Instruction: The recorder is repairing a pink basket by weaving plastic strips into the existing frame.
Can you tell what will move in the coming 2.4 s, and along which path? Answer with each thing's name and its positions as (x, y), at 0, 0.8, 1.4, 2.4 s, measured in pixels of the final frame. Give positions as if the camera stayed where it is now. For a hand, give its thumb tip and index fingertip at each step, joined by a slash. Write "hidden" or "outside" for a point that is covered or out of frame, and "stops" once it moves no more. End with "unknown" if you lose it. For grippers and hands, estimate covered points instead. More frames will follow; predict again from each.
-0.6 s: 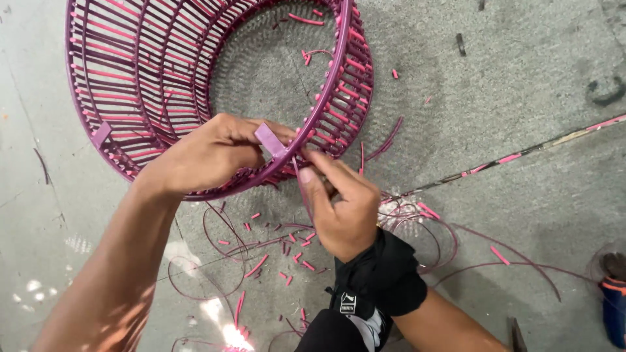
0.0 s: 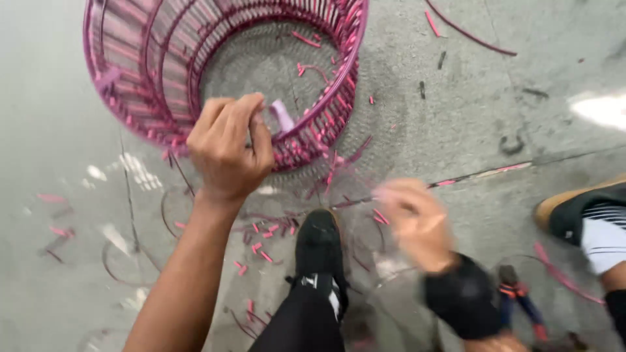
pink woven basket: (225, 68) (209, 66) (209, 66) (211, 99)
long purple plastic weaving strip: (357, 178) (363, 179) (335, 187) (292, 135)
left hand: (254, 122)/(257, 102) (399, 265)/(411, 258) (349, 218)/(357, 219) (281, 132)/(270, 117)
right hand: (387, 201)/(384, 200) (372, 173)/(366, 159) (448, 236)/(426, 209) (301, 158)/(292, 129)

